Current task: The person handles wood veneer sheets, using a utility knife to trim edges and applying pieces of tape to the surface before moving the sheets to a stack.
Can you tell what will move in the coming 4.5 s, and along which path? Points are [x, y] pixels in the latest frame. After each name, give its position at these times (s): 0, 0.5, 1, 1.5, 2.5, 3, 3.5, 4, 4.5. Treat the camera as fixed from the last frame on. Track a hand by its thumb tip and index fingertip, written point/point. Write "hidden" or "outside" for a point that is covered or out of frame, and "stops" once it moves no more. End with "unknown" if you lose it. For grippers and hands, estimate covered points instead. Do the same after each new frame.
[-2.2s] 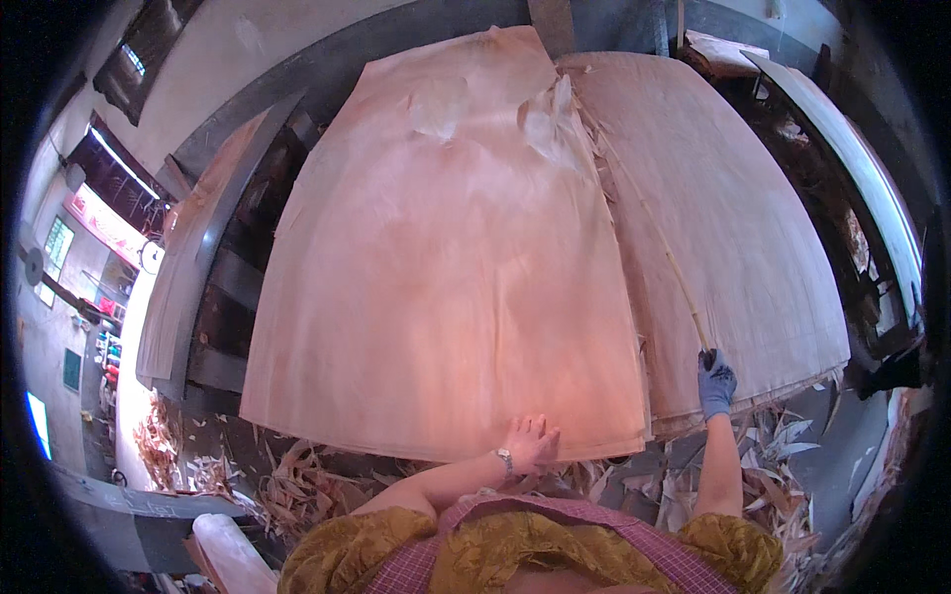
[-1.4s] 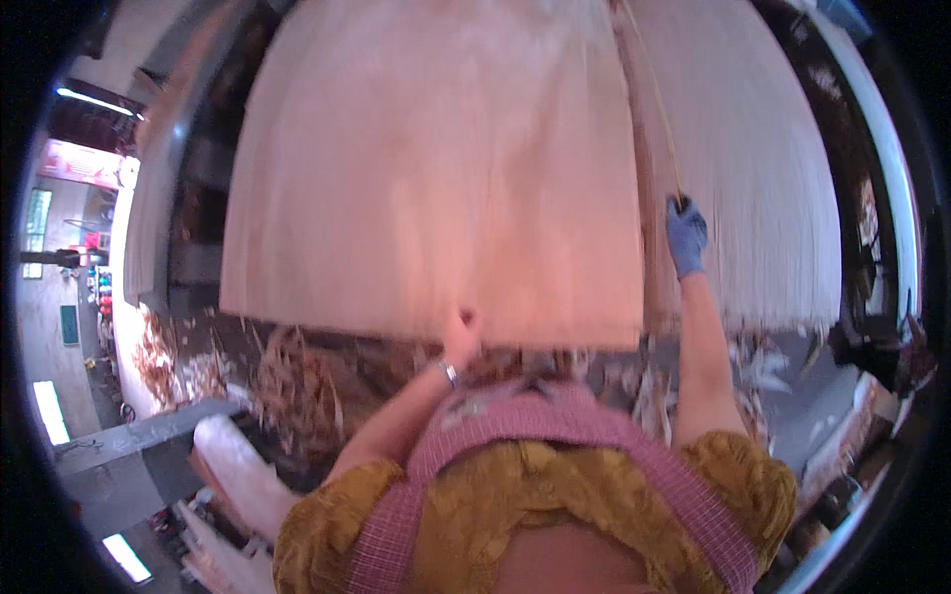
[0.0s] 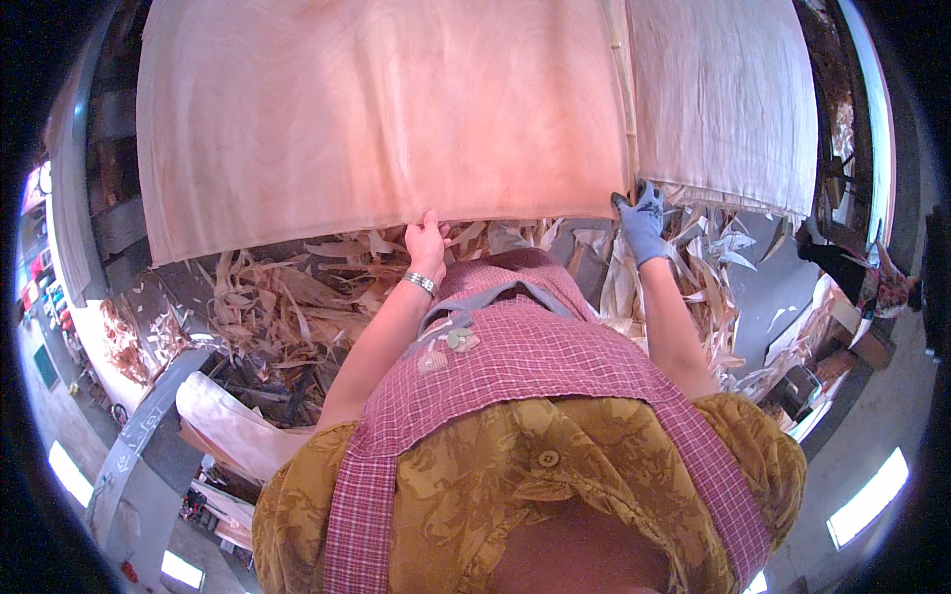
large veneer sheet: [394, 74] [361, 83] [316, 44] [252, 42] [192, 20] outside stops
long bamboo stick: [626, 67] [628, 45] outside outside [116, 60] [57, 156] [53, 244] [69, 263] [56, 251]
utility knife: [639, 190] [653, 202] [629, 199] [470, 190] [187, 154] [130, 219] [88, 268] [94, 258] [57, 275]
left hand: [432, 211]/[436, 213] [388, 215]/[400, 219] [277, 223]/[287, 223] [192, 239]/[203, 239] [176, 244]/[178, 245] [169, 309]/[170, 308] [95, 304]/[100, 299] [87, 297]/[93, 302] [83, 296]/[89, 298]
right hand: [616, 197]/[641, 183] [640, 197]/[654, 193] [602, 184]/[610, 183] [451, 158]/[463, 166] [171, 134]/[182, 143] [118, 206]/[124, 210] [82, 265]/[85, 264] [93, 266]/[94, 246] [59, 282]/[59, 273]

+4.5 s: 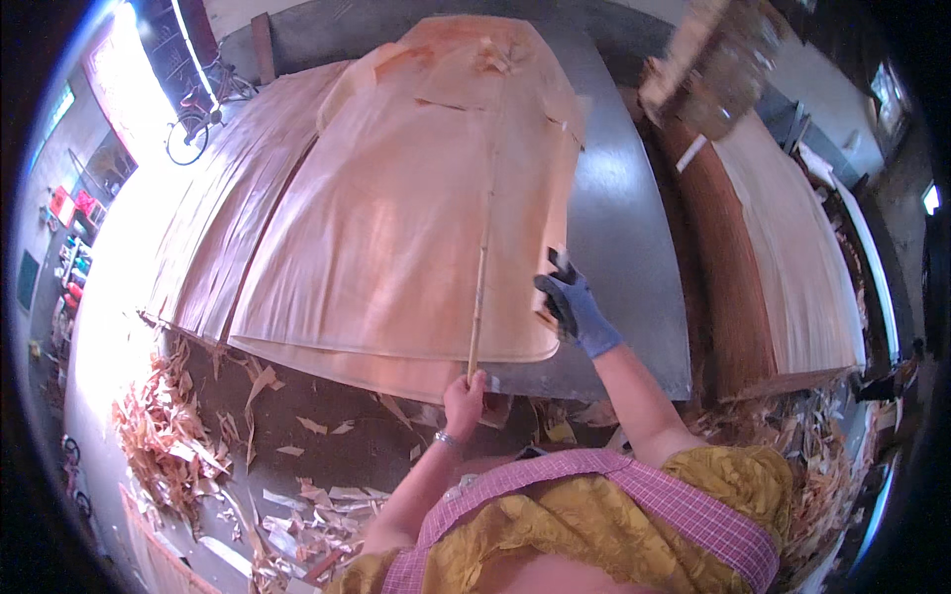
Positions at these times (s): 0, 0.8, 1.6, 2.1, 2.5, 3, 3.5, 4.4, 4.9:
long bamboo stick: [487, 223] hidden hidden hidden hidden [538, 343] [693, 350] hidden hidden
utility knife: [559, 264] [386, 279] [467, 137] [495, 139] hidden hidden hidden hidden hidden
large veneer sheet with a hole: [409, 208] [373, 202] [402, 202] [399, 206] [399, 219] [395, 206] [474, 219] [572, 223] [572, 225]
small pointed veneer scrap: hidden [481, 111] [523, 113] [527, 114] [731, 300] hidden hidden hidden hidden
veneer patch piece: [464, 82] [464, 82] [464, 82] [464, 82] [464, 82] [448, 77] [519, 87] [627, 105] [640, 125]
left hand: [483, 372]/[483, 390] [462, 349]/[465, 363] [461, 381]/[469, 399] [461, 388]/[467, 407] [486, 356]/[495, 377] [511, 345]/[527, 372] [385, 379]/[401, 366] [472, 364]/[470, 366] [470, 375]/[474, 377]
right hand: [541, 282]/[544, 265] [376, 296]/[382, 284] [470, 140]/[467, 132] [496, 139]/[494, 128] [756, 320]/[761, 306] [528, 311]/[527, 315] [679, 313]/[679, 317] [712, 339]/[714, 339] [710, 352]/[712, 355]

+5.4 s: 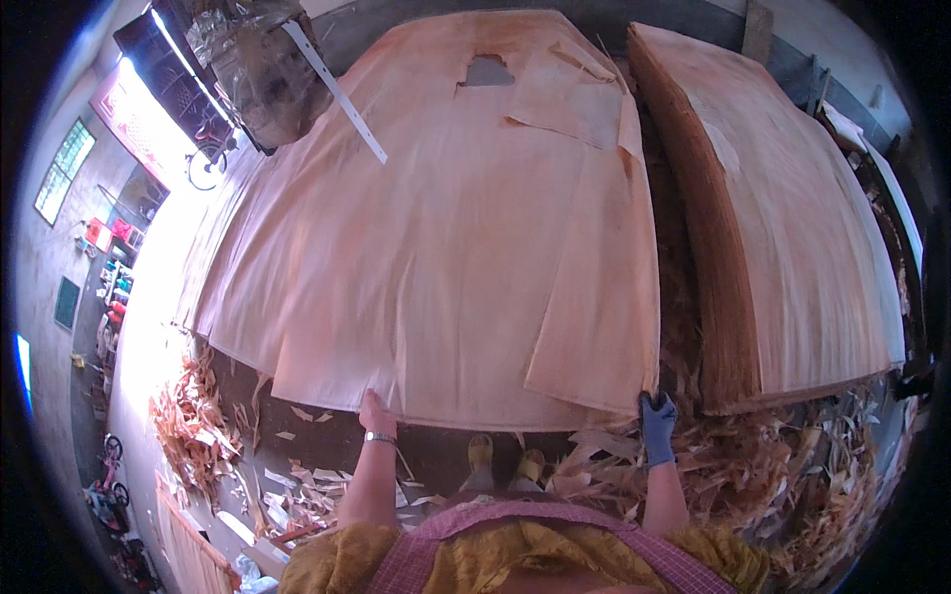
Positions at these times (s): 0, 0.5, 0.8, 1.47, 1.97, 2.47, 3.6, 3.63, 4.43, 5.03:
long bamboo stick: hidden hidden hidden [633, 411] [646, 309] [782, 243] [711, 61] [711, 61] hidden hidden
utility knife: hidden hidden hidden hidden hidden hidden [652, 129] [653, 129] outside [512, 44]
large veneer sheet with a hole: [461, 230] [468, 225] [467, 231] [445, 229] [449, 221] [478, 89] stops
veneer patch piece: [565, 111] [575, 110] [560, 110] [539, 109] [553, 105] [578, 99] [556, 58] [558, 51] [474, 6] [474, 11]
left hand: [370, 386]/[374, 383] [368, 391]/[371, 390] [370, 390]/[372, 391] [370, 388]/[371, 387] [374, 392]/[383, 395] [461, 362]/[432, 358] [491, 91]/[487, 99] [493, 82]/[489, 90] [410, 30]/[408, 36] [520, 135]/[506, 141]
right hand: [643, 393]/[652, 397] [649, 386]/[650, 389] [648, 389]/[647, 388] [644, 426]/[636, 439] [633, 480]/[634, 491] [779, 387]/[784, 385] [659, 142]/[656, 137] [652, 133]/[647, 128] outside [515, 46]/[506, 42]

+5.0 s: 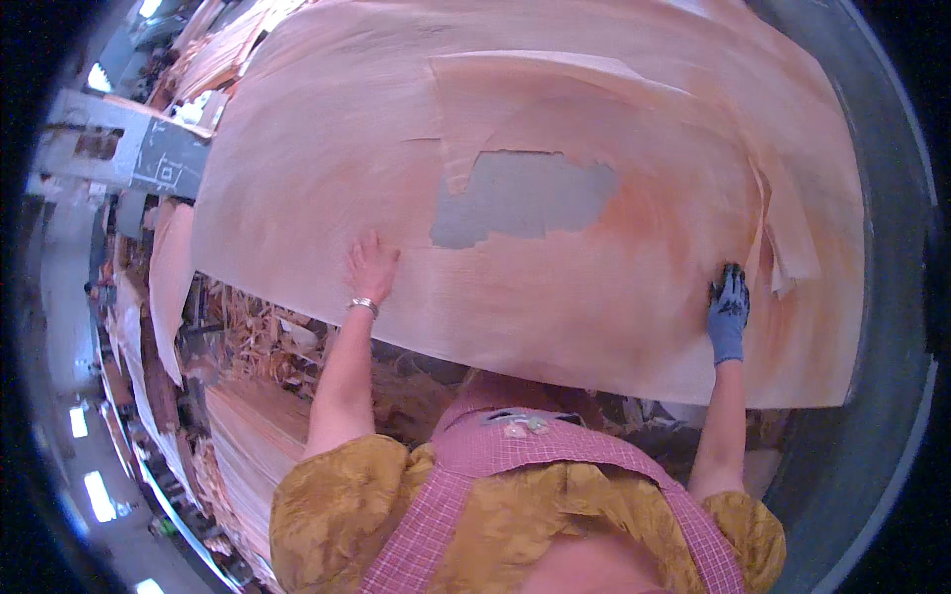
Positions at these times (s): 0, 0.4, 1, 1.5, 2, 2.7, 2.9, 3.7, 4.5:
utility knife: [724, 279] [735, 308] [715, 230] [741, 160] [784, 174] [739, 245] [737, 242] [782, 197] [723, 233]
veneer patch piece: [557, 97] [557, 97] [557, 97] [564, 88] [592, 63] [597, 212] [583, 211] [558, 218] [558, 251]
left hand: [393, 252]/[368, 229] [416, 296]/[385, 272] [457, 132]/[435, 127] [457, 77]/[447, 87] [415, 51]/[406, 66] [454, 239]/[454, 241] [444, 227]/[448, 226] [414, 211]/[416, 214] [432, 253]/[425, 262]
right hand: [717, 285]/[731, 265] [728, 312]/[742, 291] [710, 240]/[721, 219] [736, 168]/[741, 164] [778, 186]/[771, 181] [728, 261]/[735, 243] [727, 256]/[736, 235] [768, 211]/[769, 214] [714, 239]/[723, 234]

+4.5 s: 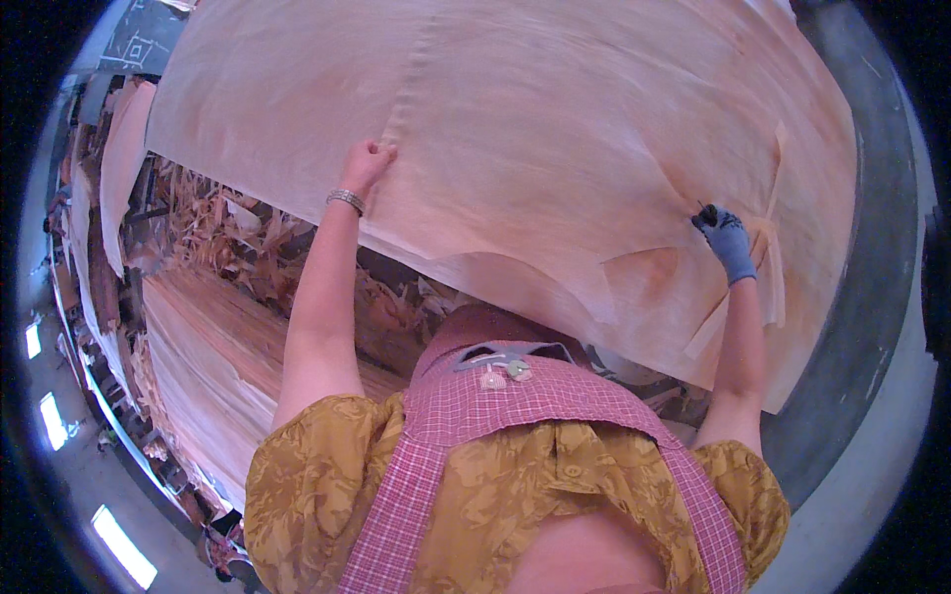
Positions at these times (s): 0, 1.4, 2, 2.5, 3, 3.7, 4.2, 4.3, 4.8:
utility knife: [706, 217] [635, 194] [430, 205] [425, 205] [531, 246] [751, 227] [472, 158] [435, 162] [435, 153]
veneer patch piece: [535, 178] [530, 197] stops
left hand: [396, 150]/[386, 159] [432, 210]/[390, 174] [409, 217]/[391, 193] [407, 201]/[403, 174] [428, 195]/[392, 167] [425, 194]/[392, 166] [434, 201]/[394, 163] [433, 199]/[389, 159] [458, 190]/[402, 145]
right hand: [696, 218]/[705, 217] [619, 206]/[622, 184] [434, 218]/[446, 210] [438, 229]/[439, 210] [546, 255]/[542, 245] [757, 229]/[752, 221] [488, 163]/[486, 154] [452, 162]/[450, 154] [446, 151]/[444, 148]

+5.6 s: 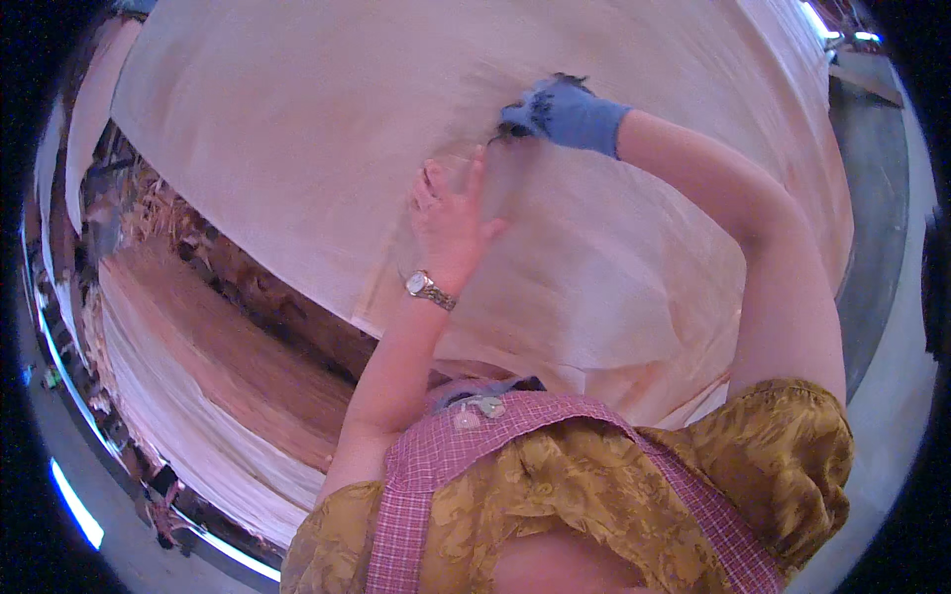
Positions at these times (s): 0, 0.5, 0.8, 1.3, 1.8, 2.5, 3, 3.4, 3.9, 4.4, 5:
utility knife: [508, 131] [567, 123] [622, 204] [611, 199] [594, 187] [625, 310] [648, 323] [579, 145] [547, 204] [526, 260] [507, 250]
curved veneer offcut strip: hidden hidden hidden hidden hidden hidden hidden hidden [357, 271] [325, 279] [282, 381]
left hand: [496, 222]/[473, 148] [558, 177]/[537, 108] [555, 178]/[540, 112] [583, 214]/[578, 163] [580, 212]/[592, 173] [564, 203]/[575, 169] [565, 204]/[575, 167] [571, 210]/[568, 163] [566, 209]/[561, 168] [268, 294]/[280, 291] [278, 407]/[275, 409]
right hand: [530, 128]/[519, 124] [593, 142]/[586, 128] [631, 219]/[630, 205] [610, 215]/[619, 209] [603, 204]/[606, 193] [630, 322]/[635, 314] [645, 327]/[651, 313] [587, 152]/[595, 141] [568, 219]/[574, 203] [521, 263]/[541, 261] [507, 271]/[518, 262]

